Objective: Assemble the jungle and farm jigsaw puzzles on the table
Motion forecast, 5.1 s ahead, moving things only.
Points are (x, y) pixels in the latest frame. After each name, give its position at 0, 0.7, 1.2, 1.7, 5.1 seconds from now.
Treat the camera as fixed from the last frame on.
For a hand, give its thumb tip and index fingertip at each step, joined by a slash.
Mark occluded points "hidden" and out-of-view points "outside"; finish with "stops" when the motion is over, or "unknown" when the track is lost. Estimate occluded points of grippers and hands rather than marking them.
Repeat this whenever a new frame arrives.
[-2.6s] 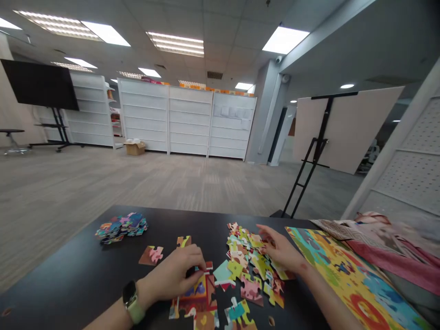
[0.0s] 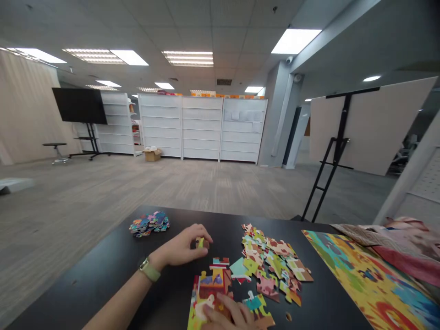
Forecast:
green and brown puzzle piece: (201, 243) (205, 246) (229, 294) (234, 319) hidden
left hand: (208, 255)/(211, 246) (209, 242)/(209, 235) (231, 302)/(221, 284) (236, 300)/(236, 285) (205, 315)/(219, 297)

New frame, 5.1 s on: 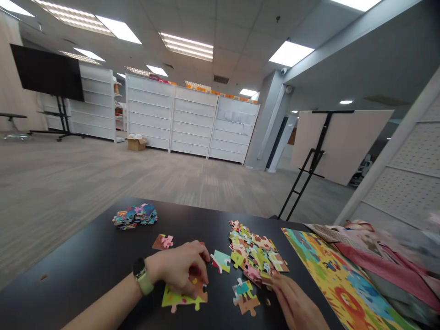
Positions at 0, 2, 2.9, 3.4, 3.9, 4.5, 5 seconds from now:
pink pig puzzle piece: (254, 274) (196, 320) (196, 320) (196, 320) (196, 320) hidden hidden
left hand: (194, 303)/(207, 287) (199, 313)/(206, 285) (200, 305)/(206, 286) (197, 316)/(205, 286) (206, 318)/(210, 283) (210, 316)/(222, 276) (210, 310)/(224, 279)
right hand: (280, 295)/(272, 286) (253, 309)/(241, 293) (218, 319)/(211, 315) outside/(206, 318) (263, 278)/(265, 278) (257, 249)/(250, 239) (255, 249)/(250, 235)

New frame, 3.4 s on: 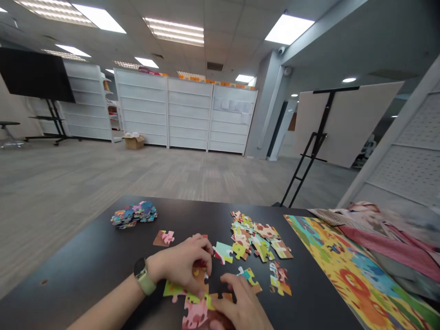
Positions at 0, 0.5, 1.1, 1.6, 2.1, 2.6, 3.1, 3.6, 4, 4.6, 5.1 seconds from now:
sky and barn roof puzzle piece: hidden hidden hidden hidden hidden hidden (241, 234) (238, 235) (226, 236) stops
left hand: (201, 307)/(208, 277) (210, 309)/(213, 275) (214, 307)/(225, 267) (214, 302)/(226, 270) (211, 304)/(226, 271) (215, 305)/(226, 270) (214, 281)/(227, 264) (215, 276)/(228, 263) (215, 272)/(228, 263) stops
right hand: (212, 325)/(211, 308) (266, 265)/(268, 266) (260, 237)/(252, 228) (257, 238)/(252, 224) (275, 231)/(271, 228) (263, 245)/(253, 239) (255, 260)/(249, 251) (246, 259)/(240, 241) (260, 241)/(250, 237) (282, 237)/(272, 231) (275, 231)/(272, 224)

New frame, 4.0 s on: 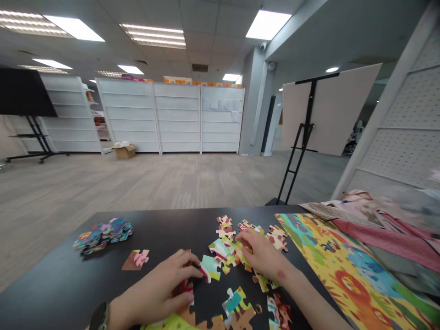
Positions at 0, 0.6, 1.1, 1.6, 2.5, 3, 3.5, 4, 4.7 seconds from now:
red barn window puzzle piece: (245, 225) (245, 225) (245, 225) (245, 225) (245, 225) (245, 225) (245, 225) (243, 229) (233, 235)
left hand: (189, 297)/(207, 283) (190, 295)/(206, 285) (190, 294)/(205, 284) (190, 295)/(206, 284) (189, 298)/(205, 285) (189, 297)/(205, 286) (188, 298)/(205, 286) (188, 296)/(205, 285) (176, 246)/(181, 244)
right hand: (247, 249)/(236, 245) (272, 239)/(262, 234) (263, 234)/(260, 226) (258, 224)/(255, 223) (262, 225)/(262, 221) (267, 224)/(266, 220) (253, 242)/(250, 235) (248, 235)/(246, 234) (238, 227)/(239, 225)

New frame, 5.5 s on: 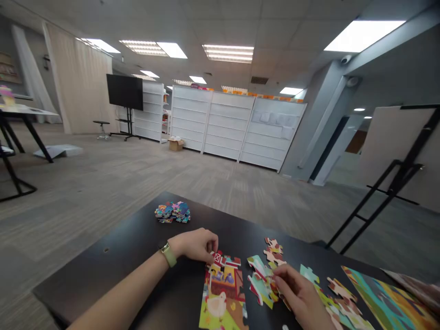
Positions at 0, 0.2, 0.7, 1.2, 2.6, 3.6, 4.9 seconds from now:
sky and barn roof puzzle piece: (257, 264) (257, 264) (257, 264) (257, 264) (257, 264) (257, 264) (261, 289)
light blue puzzle piece with red corner: (261, 289) (261, 289) (261, 289) (261, 289) (261, 289) (261, 289) (275, 302)
left hand: (212, 264)/(215, 257) (212, 261)/(211, 255) (212, 260)/(210, 255) (215, 265)/(221, 264) (227, 274)/(233, 277) (231, 302)/(238, 277) (258, 295)/(272, 289)
right hand: (274, 273)/(274, 280) (272, 281)/(270, 287) (282, 277)/(276, 283) (321, 266)/(311, 252) (294, 307)/(281, 279) (298, 306)/(285, 295) (272, 306)/(270, 294)

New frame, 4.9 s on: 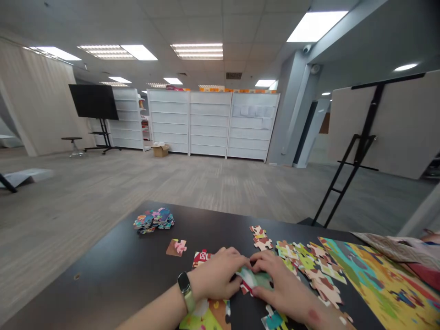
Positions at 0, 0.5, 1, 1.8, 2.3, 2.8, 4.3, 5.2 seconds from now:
sky and barn roof puzzle piece: (246, 276) (207, 243) (205, 245) stops
light blue puzzle piece with red corner: (258, 284) (260, 284) (261, 282) (262, 284) (287, 298) (283, 299) (283, 299) hidden
red barn door puzzle piece: hidden hidden hidden (263, 260) (263, 260) (253, 265) (227, 252) (234, 288)
left hand: (242, 282)/(254, 273) (209, 240)/(206, 239) (204, 242)/(204, 241) (204, 250)/(207, 244) (200, 243)/(203, 239) (204, 250)/(207, 243) (203, 254)/(213, 244) (201, 254)/(211, 245)
right hand: (256, 289)/(254, 279) (259, 273)/(253, 269) (262, 289)/(253, 274) (273, 299)/(263, 278) (284, 276)/(279, 280) (262, 276)/(259, 270) (230, 247)/(231, 240) (239, 287)/(235, 294)

